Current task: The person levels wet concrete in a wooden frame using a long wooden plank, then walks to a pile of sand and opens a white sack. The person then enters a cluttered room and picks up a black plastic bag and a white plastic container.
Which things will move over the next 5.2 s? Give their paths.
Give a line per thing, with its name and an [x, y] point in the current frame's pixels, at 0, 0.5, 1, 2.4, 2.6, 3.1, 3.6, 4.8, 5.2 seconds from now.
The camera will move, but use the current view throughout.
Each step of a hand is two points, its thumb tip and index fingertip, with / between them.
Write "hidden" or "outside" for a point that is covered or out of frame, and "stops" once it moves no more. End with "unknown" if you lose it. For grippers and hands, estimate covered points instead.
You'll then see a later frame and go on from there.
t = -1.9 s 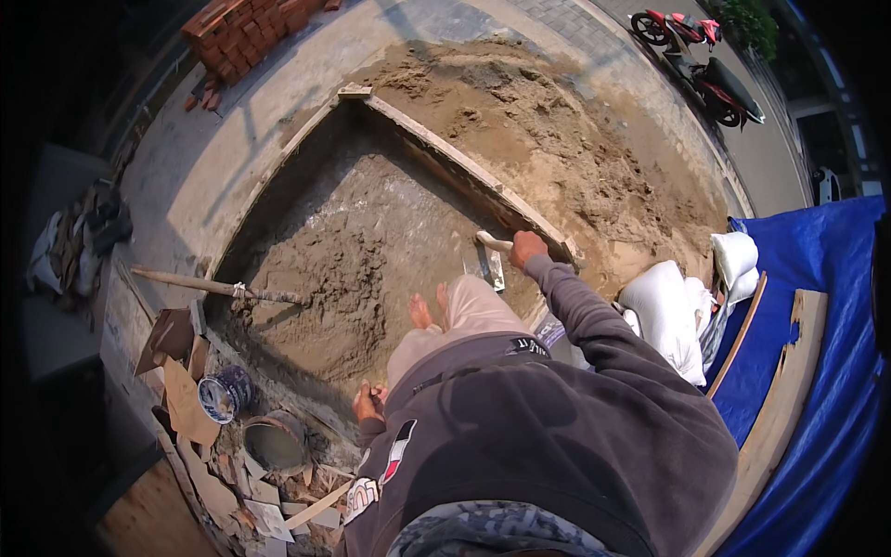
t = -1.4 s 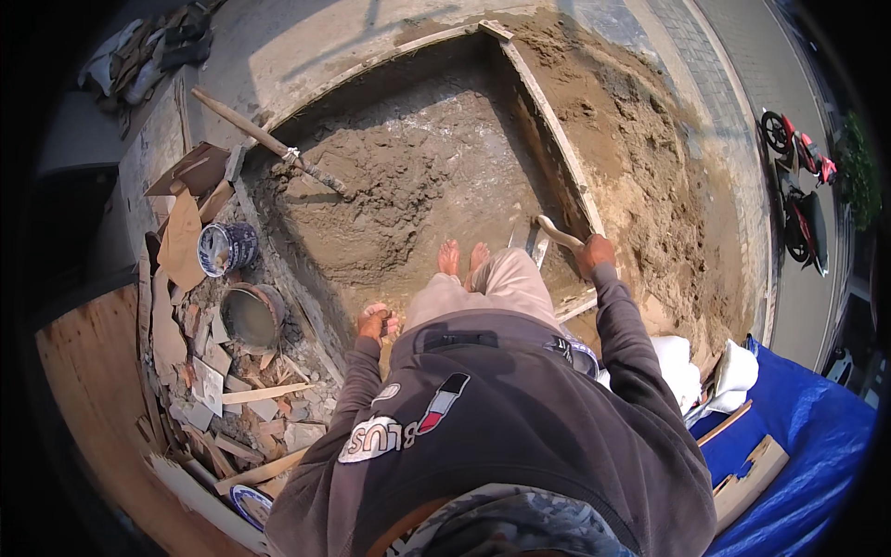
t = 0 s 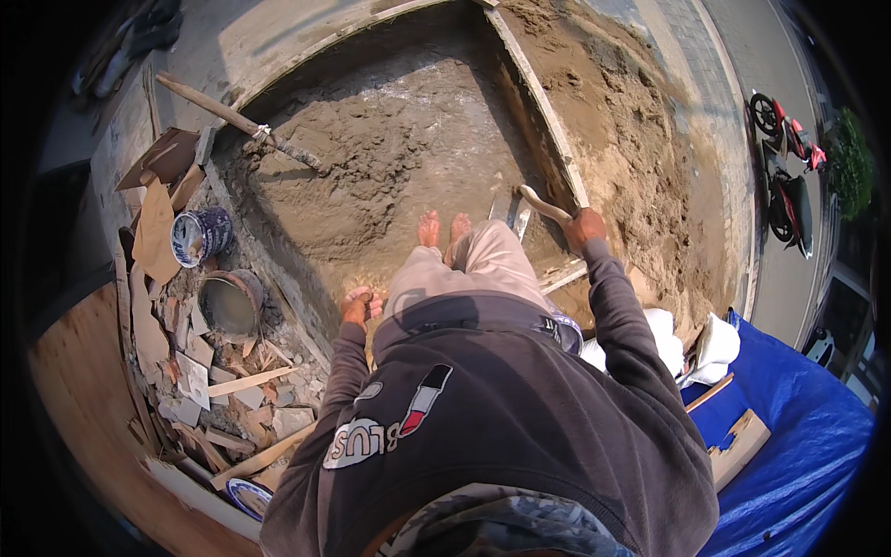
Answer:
left hand: [367, 293]/[367, 289] [362, 287]/[362, 284] [355, 276]/[356, 272] [360, 269]/[362, 265] [364, 266]/[366, 263] [362, 264]/[363, 260] [358, 261]/[359, 256] [363, 261]/[365, 257] [365, 263]/[365, 259]

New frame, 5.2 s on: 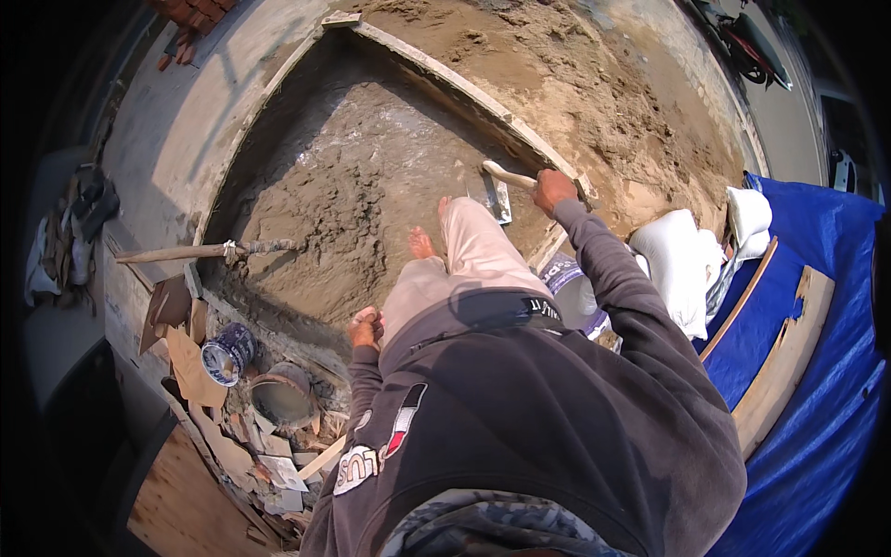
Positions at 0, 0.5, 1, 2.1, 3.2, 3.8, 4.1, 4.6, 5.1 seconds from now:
hoe with a pale wooden handle: [510, 177] [519, 170] [508, 166] [557, 112] [413, 10] outside outside outside [406, 8]
left hand: [371, 312]/[370, 308] [365, 279]/[364, 276] [368, 223]/[367, 221] [324, 119]/[326, 121] outside outside outside [403, 9]/[397, 12] [418, 27]/[413, 28]
right hand: [538, 189]/[544, 185] [559, 193]/[561, 189] [557, 233]/[551, 225] [659, 175]/[634, 154] [493, 125]/[499, 118] outside [380, 4]/[385, 4] [402, 31]/[409, 32] [418, 53]/[422, 54]

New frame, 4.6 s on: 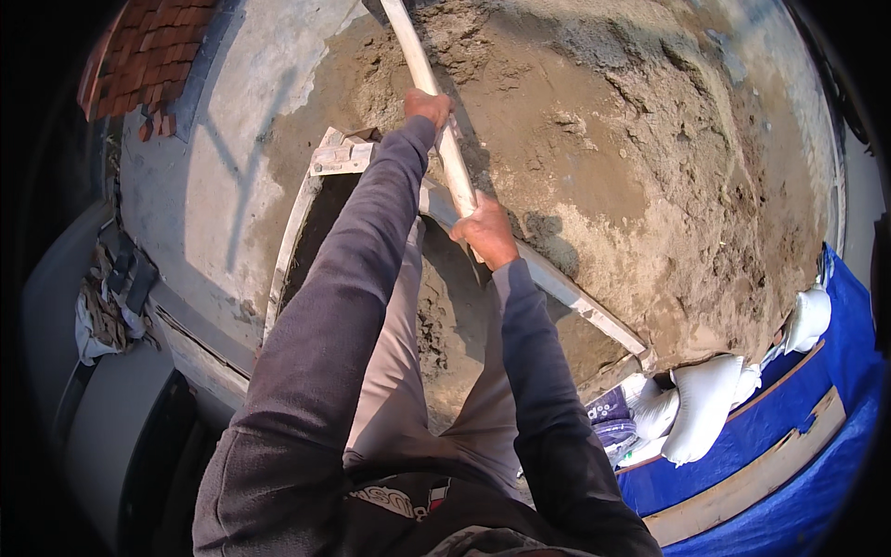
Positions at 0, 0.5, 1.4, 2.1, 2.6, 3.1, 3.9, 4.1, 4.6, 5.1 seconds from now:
hoe with a pale wooden handle: [429, 95] [455, 141] [536, 237] [372, 67] [382, 99] [467, 195] [431, 159] [342, 97] [362, 132] [403, 145]
left hand: [451, 105]/[441, 107] [481, 169]/[472, 169] [557, 251]/[549, 252] [399, 72]/[394, 76] [413, 114]/[410, 117] [494, 224]/[490, 224] [470, 169]/[462, 169] [389, 106]/[383, 113] [414, 166]/[408, 168] [442, 195]/[442, 197]
right hand: [454, 232]/[466, 209] [481, 302]/[487, 278] [544, 414]/[550, 402] [402, 204]/[412, 186] [418, 243]/[426, 225] [495, 364]/[497, 350] [536, 340]/[543, 313] [435, 242]/[442, 214] [438, 261]/[441, 241] [440, 301]/[441, 285]

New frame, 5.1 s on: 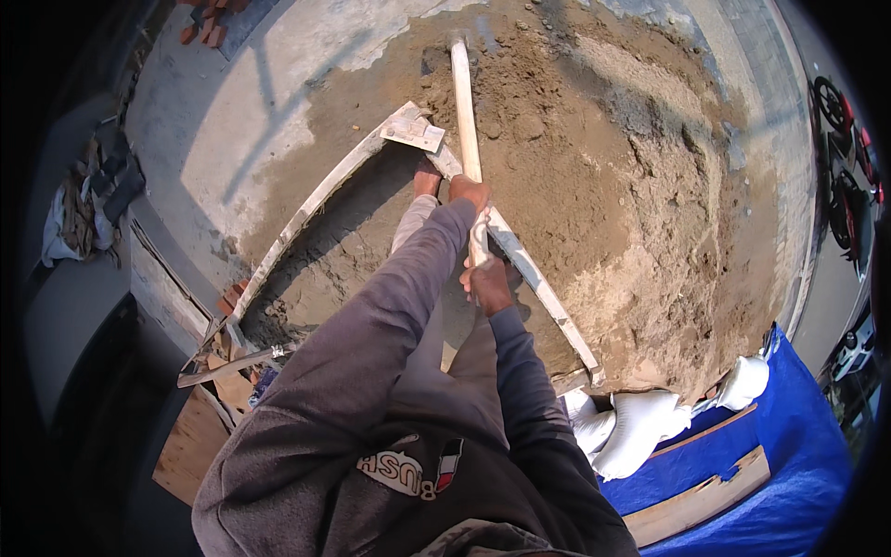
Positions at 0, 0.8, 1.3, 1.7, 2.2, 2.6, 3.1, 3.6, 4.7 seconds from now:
hoe with a pale wooden handle: [469, 142] [507, 213] [524, 296] [521, 129] [539, 70] [555, 149] [587, 272] [546, 200] [542, 197]
left hand: [484, 192]/[482, 193] [526, 259]/[519, 258] [548, 328]/[540, 326] [544, 147]/[534, 145] [549, 98]/[542, 96] [565, 195]/[559, 189] [598, 281]/[590, 279] [566, 217]/[557, 215] [550, 228]/[545, 225]
right hand: [466, 277]/[468, 264] [499, 334]/[505, 320] [520, 441]/[529, 432] [522, 288]/[531, 271] [520, 156]/[524, 147] [529, 252]/[534, 242] [528, 417]/[531, 410] [517, 363]/[525, 348] [519, 318]/[524, 305]

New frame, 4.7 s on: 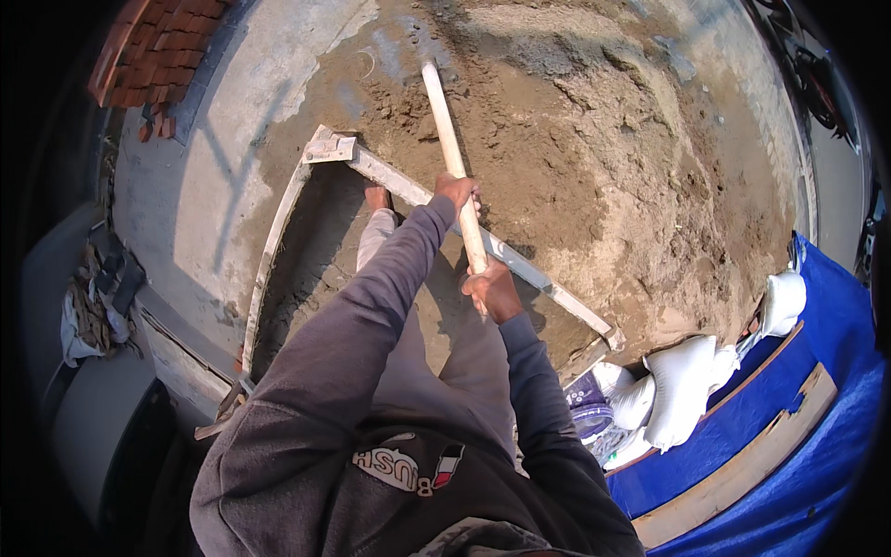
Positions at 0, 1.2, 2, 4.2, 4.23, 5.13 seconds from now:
hoe with a pale wooden handle: [454, 160] [385, 118] [404, 172] [489, 233] [479, 218] [466, 212]
left hand: [480, 189]/[474, 188] [414, 135]/[409, 140] [429, 194]/[424, 197] [513, 239]/[506, 238] [503, 222]/[497, 221] [492, 240]/[484, 242]
right hand: [470, 289]/[474, 275] [415, 238]/[420, 225] [422, 301]/[428, 286] [549, 387]/[553, 377] [543, 375]/[546, 363] [491, 348]/[490, 340]

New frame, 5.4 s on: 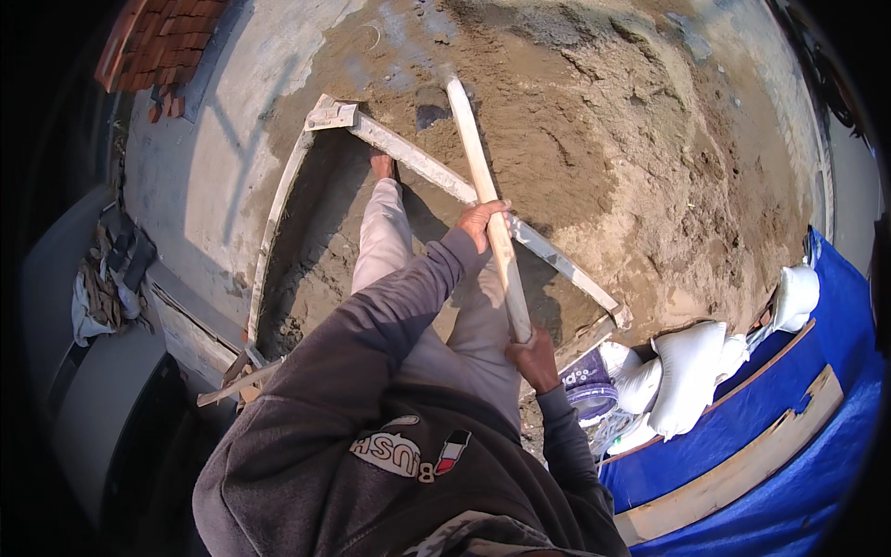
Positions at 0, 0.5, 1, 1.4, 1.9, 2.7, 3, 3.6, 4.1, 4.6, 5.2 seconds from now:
hoe with a pale wooden handle: [486, 192] [498, 232] [424, 64] [464, 109] [524, 185] [482, 163] [419, 93] [465, 167] [515, 228] [527, 215] [501, 111]
left hand: [510, 206]/[503, 207] [519, 231]/[513, 230] [457, 80]/[450, 84] [494, 148]/[488, 147] [551, 198]/[543, 198] [507, 162]/[502, 164] [450, 116]/[444, 120] [492, 206]/[487, 208] [516, 177]/[510, 182] [560, 236]/[552, 233] [522, 139]/[510, 134]
right hand: [514, 350]/[516, 339] [536, 411]/[544, 396] [447, 156]/[456, 143] [479, 220]/[489, 203] [557, 329]/[563, 312] [537, 320]/[545, 307] [446, 203]/[450, 190] [481, 296]/[487, 281] [561, 389]/[567, 373] [549, 394]/[557, 381] [512, 227]/[517, 211]

